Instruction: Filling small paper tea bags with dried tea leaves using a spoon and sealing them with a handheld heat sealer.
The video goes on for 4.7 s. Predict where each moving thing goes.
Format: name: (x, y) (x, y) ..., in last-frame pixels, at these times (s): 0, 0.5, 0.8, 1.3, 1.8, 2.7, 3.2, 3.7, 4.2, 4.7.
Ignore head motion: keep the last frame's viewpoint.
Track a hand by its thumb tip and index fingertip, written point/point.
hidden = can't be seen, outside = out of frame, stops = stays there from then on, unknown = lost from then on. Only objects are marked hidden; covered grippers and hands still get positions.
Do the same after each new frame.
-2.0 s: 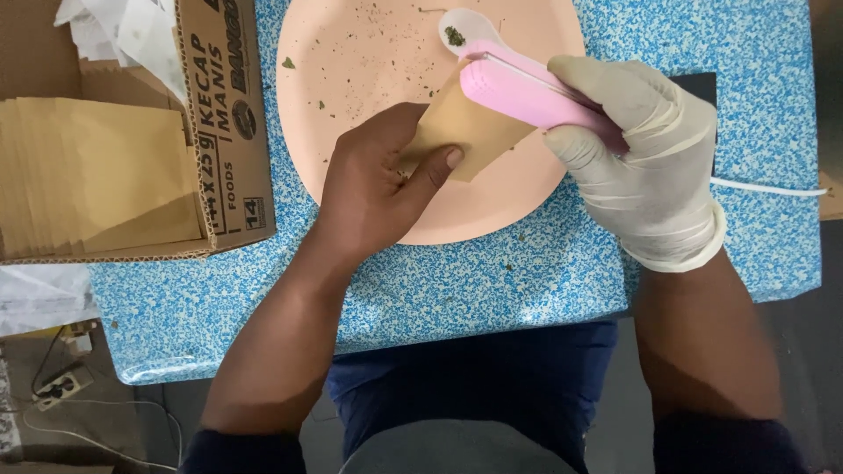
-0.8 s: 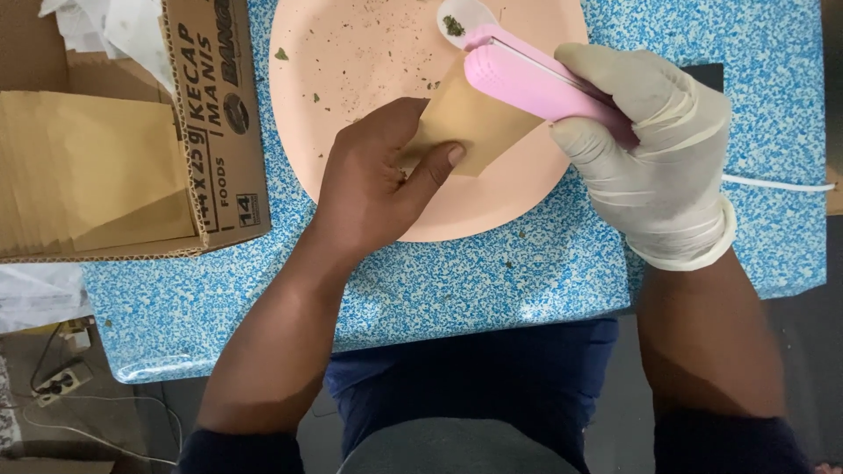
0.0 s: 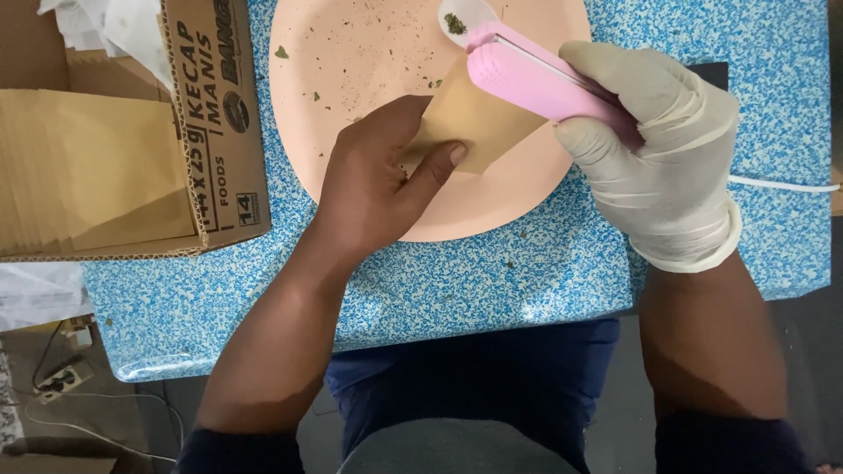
pink handheld heat sealer: (557, 87) (557, 87) (555, 84) (560, 84) (712, 1) outside outside stops
brown paper pouch: (477, 118) (477, 117) (475, 116) (475, 116) (467, 97) (415, 84) (352, 155) (334, 205) (345, 190) (365, 189)
left hand: (453, 147)/(454, 111) (456, 148)/(454, 113) (453, 148)/(454, 116) (454, 147)/(456, 116) (441, 138)/(440, 106) (396, 144)/(400, 79) (352, 207)/(341, 152) (341, 250)/(318, 195) (281, 162)/(262, 135) (343, 161)/(358, 127)
right hand: (555, 121)/(578, 53) (555, 122)/(578, 53) (554, 119)/(576, 52) (558, 129)/(586, 39) (705, 26)/outside (727, 24)/outside (734, 37)/outside (382, 227)/(378, 195) (400, 206)/(386, 183) (417, 189)/(429, 192)

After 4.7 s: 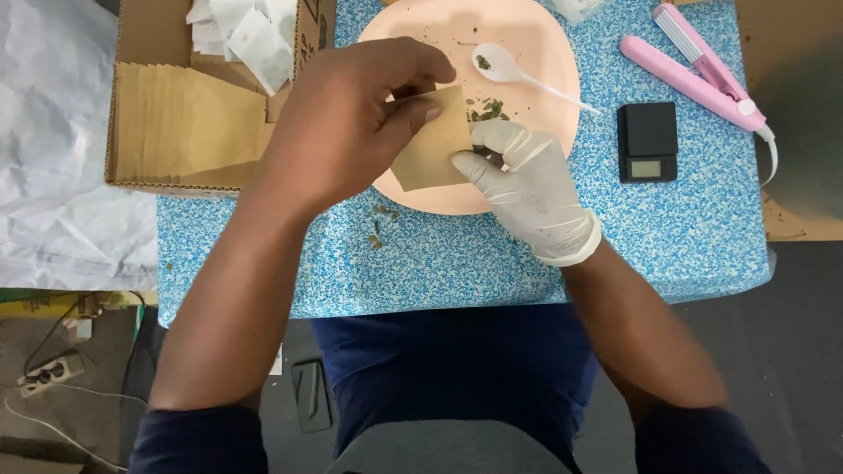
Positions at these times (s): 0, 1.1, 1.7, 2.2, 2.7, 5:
brown paper pouch: (428, 140) (152, 108) (201, 116) hidden hidden hidden
left hand: (430, 101)/(446, 76) (116, 125)/(105, 131) (184, 158)/(182, 124) (283, 132)/(277, 74) (264, 114)/(264, 97) unknown
right hand: (457, 158)/(465, 161) (434, 123)/(419, 118) (434, 122)/(422, 114) (438, 119)/(422, 111) stops

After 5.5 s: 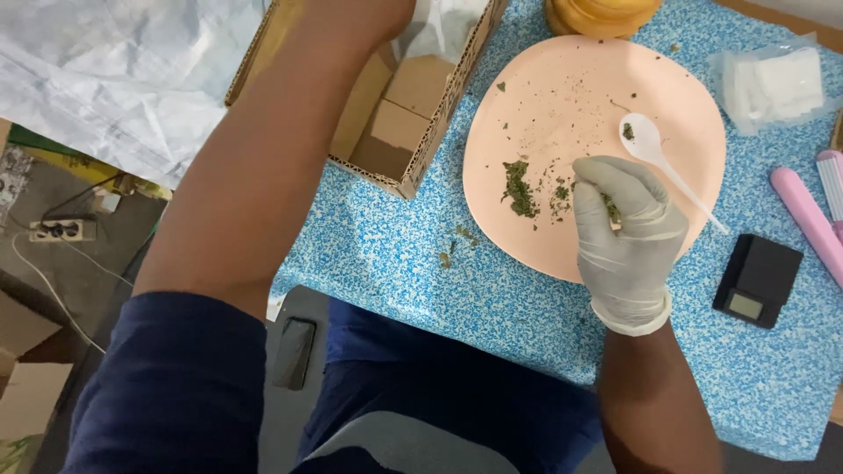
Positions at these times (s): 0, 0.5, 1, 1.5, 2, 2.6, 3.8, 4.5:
white filled tea bag: hidden (515, 44) (626, 147) (660, 138) (649, 156) (643, 158) (643, 167) (626, 154)
right hand: (587, 178)/(576, 168) (602, 181)/(595, 164) (631, 167)/(629, 154) (670, 155)/(673, 144) (672, 156)/(680, 133) (820, 312)/(827, 295) (814, 351)/(804, 324) (636, 414)/(641, 410)

